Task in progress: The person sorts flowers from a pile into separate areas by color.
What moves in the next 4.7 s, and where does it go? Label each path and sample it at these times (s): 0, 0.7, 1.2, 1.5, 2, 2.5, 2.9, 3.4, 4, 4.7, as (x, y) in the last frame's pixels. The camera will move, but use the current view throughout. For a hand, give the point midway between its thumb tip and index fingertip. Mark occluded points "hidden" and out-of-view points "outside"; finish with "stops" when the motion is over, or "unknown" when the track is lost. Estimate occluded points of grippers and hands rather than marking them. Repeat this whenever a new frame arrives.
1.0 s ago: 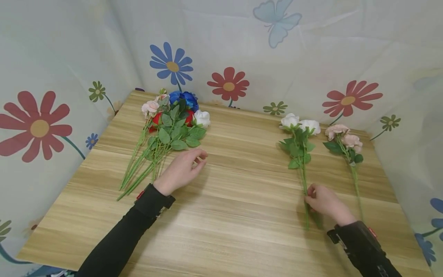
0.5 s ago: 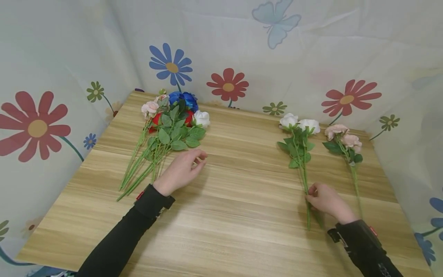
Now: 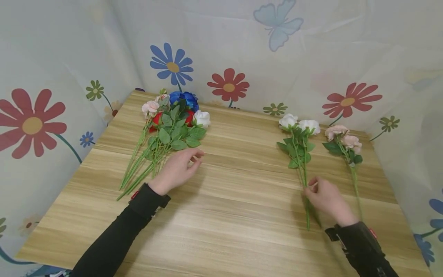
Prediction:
left hand: (207, 158) (186, 150) (163, 148) (159, 150) (162, 159) (161, 164) (160, 163) (163, 158) (169, 162) (172, 155)
right hand: (306, 186) (276, 158) (256, 154) (250, 154) unknown

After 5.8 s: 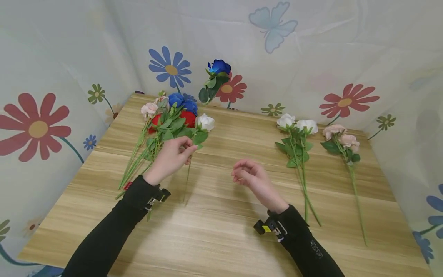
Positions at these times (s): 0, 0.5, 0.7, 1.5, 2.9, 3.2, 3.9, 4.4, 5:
blue rose: (203, 117) (220, 114) (225, 114) (232, 130) (257, 154) (254, 154) (246, 156) stops
left hand: (200, 150) (222, 148) (229, 147) (238, 154) (200, 155) (198, 156) (196, 155) stops
right hand: (238, 169) (229, 176) (227, 179) (230, 185) (256, 196) (256, 196) (253, 193) (251, 193) (248, 196)

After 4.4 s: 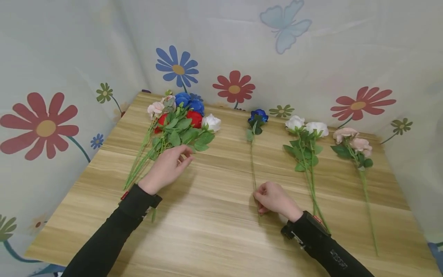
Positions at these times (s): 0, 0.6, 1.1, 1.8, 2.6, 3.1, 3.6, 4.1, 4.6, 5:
white rose: (188, 142) (188, 142) (188, 142) (188, 142) (188, 142) (188, 142) (188, 142) (187, 144) (184, 143) (174, 143)
left hand: (198, 155) (199, 156) (199, 154) (188, 149) (162, 147) (151, 145) (166, 154) (168, 162) (166, 161) (156, 162)
right hand: (258, 196) (255, 200) (252, 196) (271, 173) (272, 163) (266, 159) (261, 161) (259, 163) (259, 164) (256, 166)

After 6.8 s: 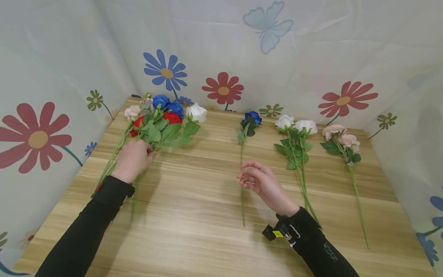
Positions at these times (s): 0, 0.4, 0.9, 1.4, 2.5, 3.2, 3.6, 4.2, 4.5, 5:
white rose: (167, 138) (168, 126) (173, 116) (192, 112) (217, 121) (225, 132) (226, 133) (229, 135) (233, 134) (254, 137)
left hand: (160, 155) (163, 146) (175, 140) (197, 138) (224, 142) (232, 148) (233, 148) (230, 144) stops
right hand: (245, 167) (244, 168) (243, 168) (239, 166) (230, 167) (228, 171) (228, 171) (231, 170) (234, 170) (253, 172)

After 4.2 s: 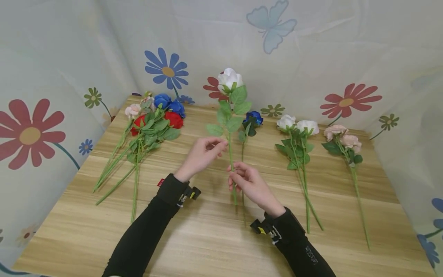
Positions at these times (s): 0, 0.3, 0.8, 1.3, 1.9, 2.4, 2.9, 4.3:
white rose: (230, 135) (234, 134) (256, 137) (287, 144) (307, 156) (307, 161) stops
right hand: (232, 171) (235, 170) (255, 172) (284, 173) (307, 181) (309, 188) (308, 191) (297, 169)

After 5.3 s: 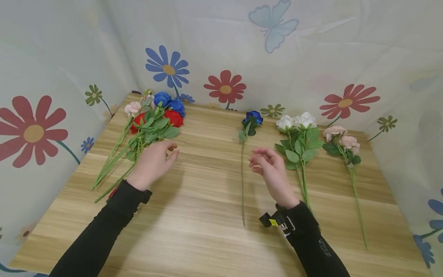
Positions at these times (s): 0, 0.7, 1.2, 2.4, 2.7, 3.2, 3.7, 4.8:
red rose: (139, 150) (139, 150) (138, 150) (138, 150) (138, 151) (138, 151) (135, 148) (133, 129)
left hand: (182, 150) (144, 149) (142, 160) (139, 163) (137, 163) (138, 162) (140, 158) (137, 147)
right hand: (256, 153) (237, 152) (233, 156) stops

